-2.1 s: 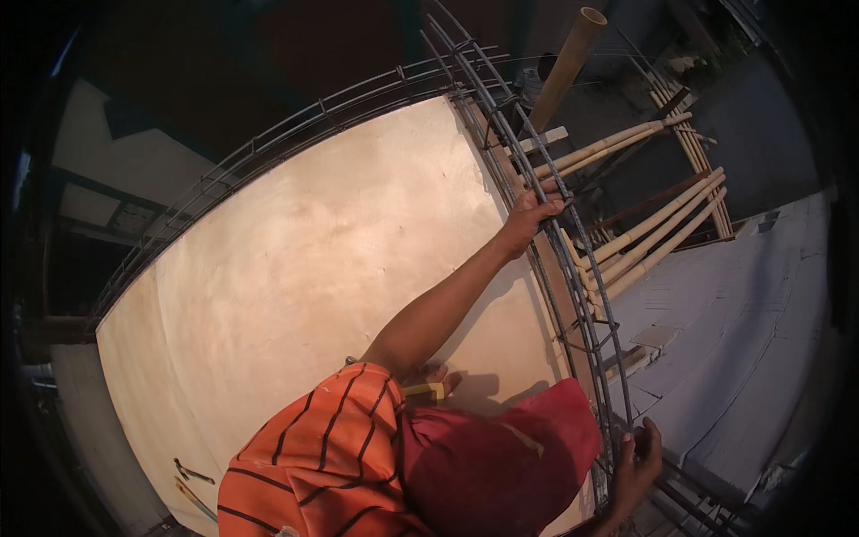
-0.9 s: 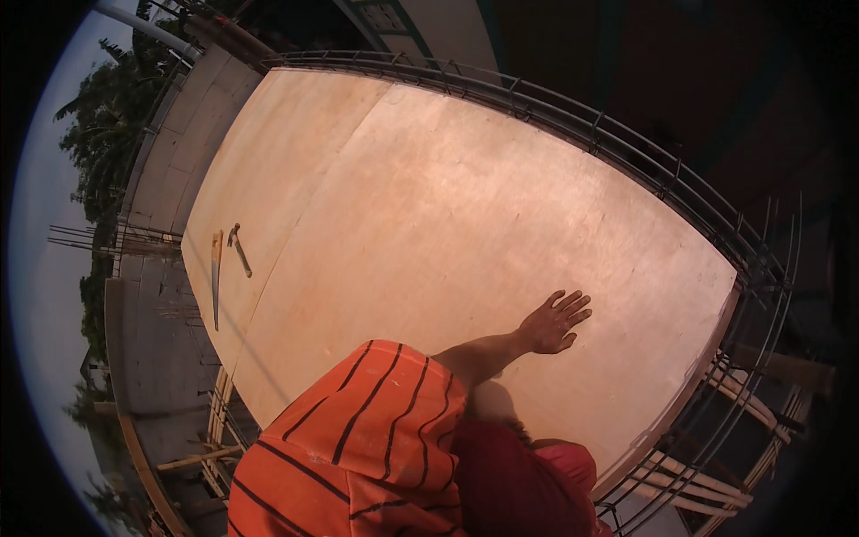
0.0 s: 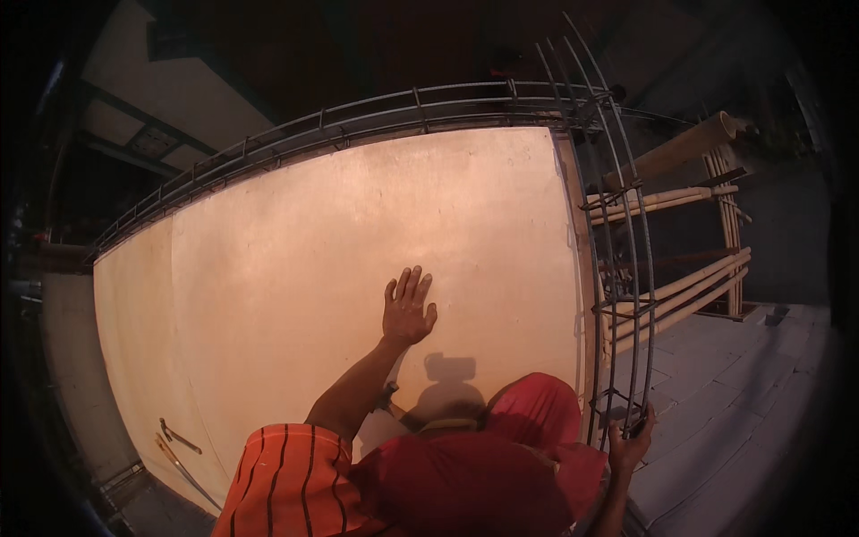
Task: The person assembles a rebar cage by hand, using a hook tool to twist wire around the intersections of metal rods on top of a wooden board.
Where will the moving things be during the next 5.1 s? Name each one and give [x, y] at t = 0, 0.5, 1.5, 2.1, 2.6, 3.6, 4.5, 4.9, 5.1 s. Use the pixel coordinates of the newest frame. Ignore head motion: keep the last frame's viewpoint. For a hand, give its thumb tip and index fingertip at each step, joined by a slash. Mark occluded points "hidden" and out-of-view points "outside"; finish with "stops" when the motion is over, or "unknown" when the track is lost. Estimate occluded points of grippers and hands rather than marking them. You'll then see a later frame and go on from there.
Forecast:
long steel rebar cage: [624, 311] [613, 302] [613, 305] [613, 306] [614, 306] [575, 372] [573, 354] [582, 357] [586, 369]
left hand: [430, 306]/[426, 276] [423, 310]/[420, 280] [423, 310]/[418, 281] [424, 311]/[420, 280] [422, 311]/[419, 280] [418, 294]/[411, 263] [604, 324]/[602, 297] [677, 317]/[687, 297] [660, 334]/[667, 317]
right hand: [618, 423]/[652, 403] [605, 433]/[640, 411] [604, 434]/[640, 412] [606, 433]/[642, 412] [605, 435]/[641, 412] [599, 426]/[640, 404] outside outside [598, 533]/[609, 531]

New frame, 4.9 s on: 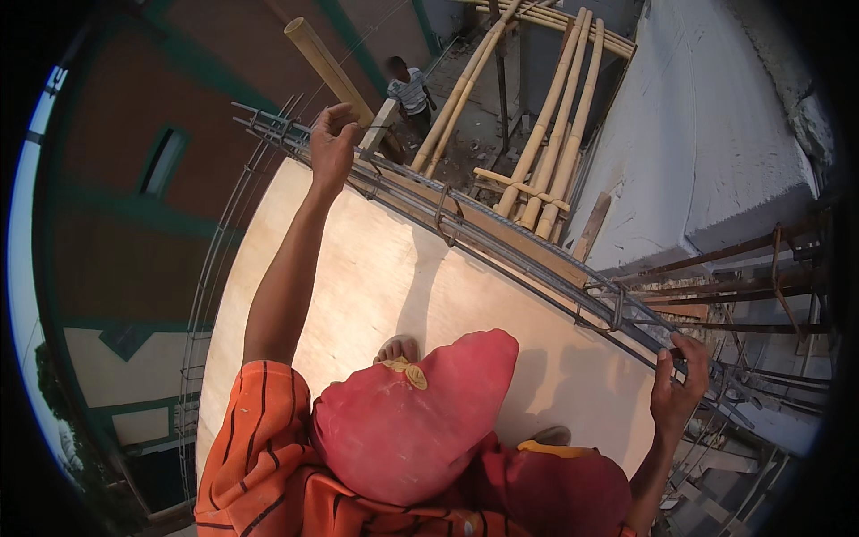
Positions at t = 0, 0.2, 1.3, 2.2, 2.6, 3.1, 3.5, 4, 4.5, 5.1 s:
long steel rebar cage: [463, 223] [447, 223] [396, 197] [253, 143] stops
left hand: [354, 125]/[349, 109] [382, 142]/[380, 129] [362, 166]/[365, 152] [271, 213]/[267, 218] [279, 220]/[278, 226] [286, 224]/[283, 228] [288, 222]/[288, 227] [290, 221]/[288, 225] [291, 220]/[291, 226] [292, 221]/[296, 231]
right hand: [666, 352]/[675, 337] [635, 327]/[640, 309] [502, 240]/[499, 205] [306, 93]/[305, 83] [220, 77]/[226, 71] [225, 85]/[230, 83] [209, 114]/[212, 113] [199, 131]/[201, 131] [196, 149]/[195, 146] [147, 203]/[140, 205]

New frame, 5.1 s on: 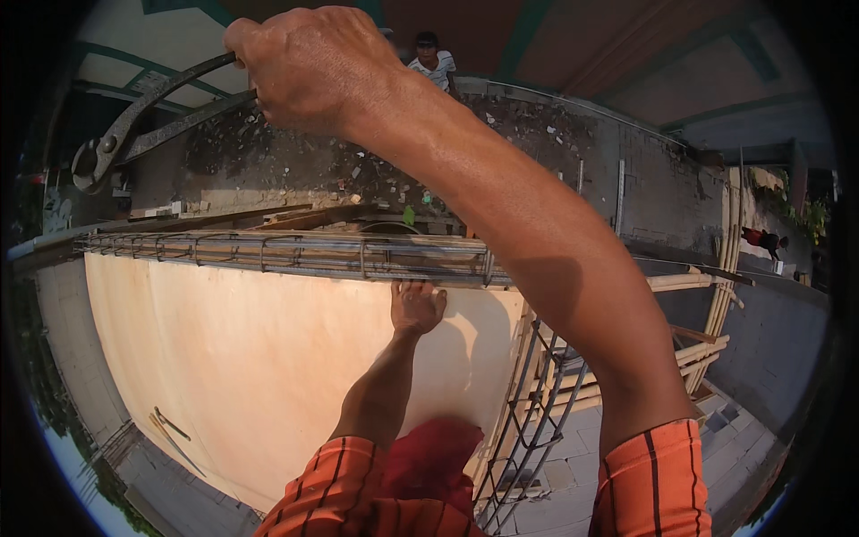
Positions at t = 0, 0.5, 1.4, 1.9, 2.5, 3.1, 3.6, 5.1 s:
long steel rebar cage: [534, 407] [534, 407] [534, 407] [501, 476] [502, 472] [499, 476] [499, 476] [501, 468]
long-handled metal pincers: [181, 107] [436, 430] outside outside outside outside outside outside
left hand: [441, 296]/[429, 287] [405, 250]/[391, 228] [463, 508]/[476, 514] outside [479, 531]/[493, 534] stops
right hand: [275, 87]/[254, 62] [445, 451]/[459, 426] outside outside outside outside outside outside

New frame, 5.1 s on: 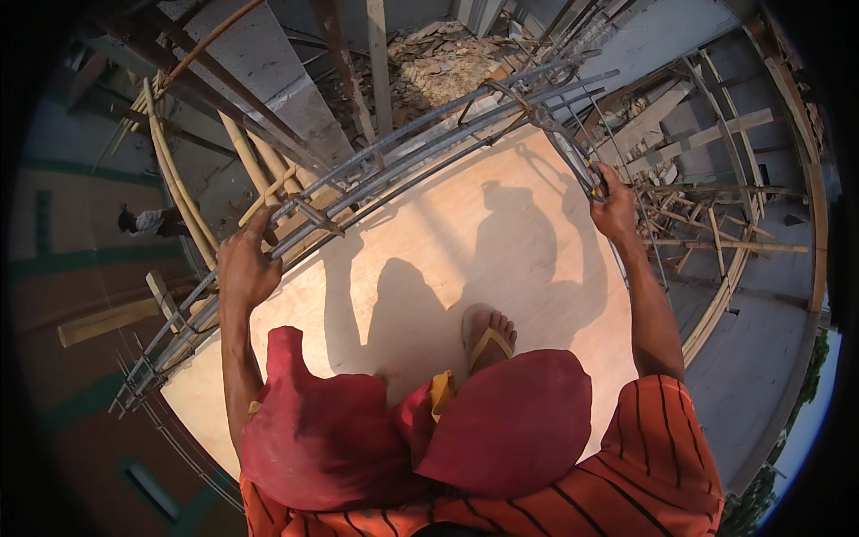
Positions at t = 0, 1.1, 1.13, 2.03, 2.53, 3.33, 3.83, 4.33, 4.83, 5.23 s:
long-handled metal pincers: [580, 166] [596, 191] [597, 190] [524, 205] [527, 198] [498, 225] [479, 235] [480, 233] [513, 231] [521, 222]
left hand: [271, 257]/[277, 207] [272, 270]/[276, 225] [272, 269]/[277, 224] [265, 260]/[268, 213] [264, 260]/[268, 214] [268, 255]/[276, 206] stops
right hand: [599, 191]/[593, 168] [600, 227]/[603, 195] [602, 228]/[607, 194] [533, 246]/[547, 207] [547, 232]/[556, 204] [490, 268]/[497, 252] [454, 268]/[467, 252] [461, 267]/[460, 254] [511, 250]/[502, 233] [535, 233]/[505, 227]

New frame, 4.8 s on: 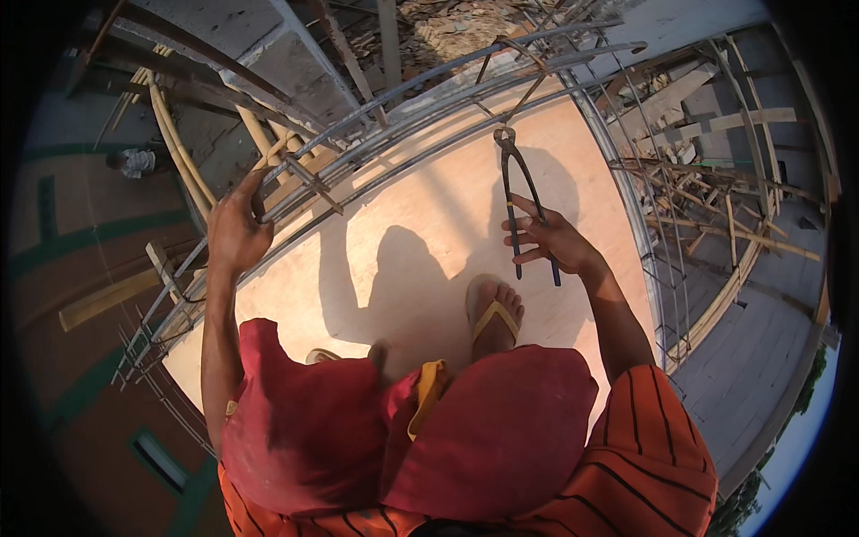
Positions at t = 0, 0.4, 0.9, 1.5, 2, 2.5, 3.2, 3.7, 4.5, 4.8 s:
long steel rebar cage: [264, 215] [262, 215] [246, 235] [262, 218] [261, 220] [270, 229] [303, 272] [303, 271] [297, 267] [295, 267]
long-handled metal pincers: [525, 199] [535, 190] [529, 194] [504, 199] [487, 196] [519, 198] [665, 179] [627, 71] [582, 40] [599, 47]
left hand: [258, 220]/[265, 169] [262, 223]/[265, 173] [264, 223]/[270, 174] [261, 221]/[266, 171] [262, 223]/[265, 174] [273, 236]/[283, 191] [308, 282]/[314, 247] [318, 280]/[322, 246] [317, 273]/[310, 239] [322, 277]/[314, 242]
right hand: [523, 219]/[513, 200] [550, 203]/[516, 194] [542, 203]/[520, 199] [496, 197]/[488, 219] [477, 192]/[470, 213] [509, 208]/[502, 215] [718, 216]/[689, 155] [660, 59]/[602, 30] [591, 14]/[582, 5] [599, 10]/outside

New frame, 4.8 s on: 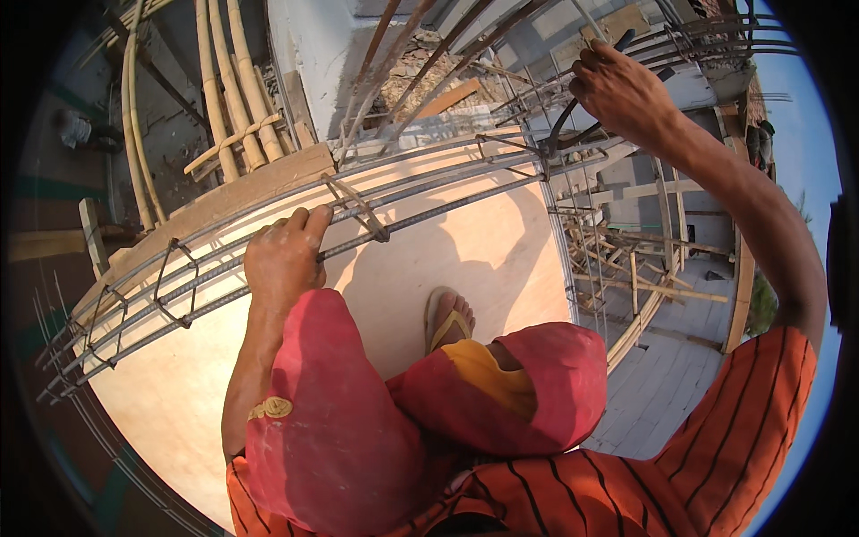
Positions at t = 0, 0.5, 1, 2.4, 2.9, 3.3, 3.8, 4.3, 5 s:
long steel rebar cage: [285, 244] [284, 246] [287, 242] [298, 275] [279, 281] [282, 284] [287, 285] [291, 283] [284, 285]
long-handled metal pincers: [587, 118] [602, 123] [590, 112] [569, 265] [571, 136] [560, 133] [565, 142] [580, 168] [580, 181]
left hand: [307, 262]/[317, 219] [304, 258]/[315, 218] [305, 253]/[320, 216] [325, 314]/[325, 309] [263, 240]/[251, 237] [261, 251]/[245, 262] [264, 262]/[251, 271] [266, 262]/[251, 270] [261, 276]/[248, 283]
right hand: [596, 95]/[590, 86] [616, 118]/[610, 103] [596, 95]/[584, 83] [592, 281]/[588, 265] [608, 135]/[574, 111] [598, 107]/[551, 94] [616, 129]/[566, 108] [592, 159]/[609, 149] [605, 170]/[615, 168]

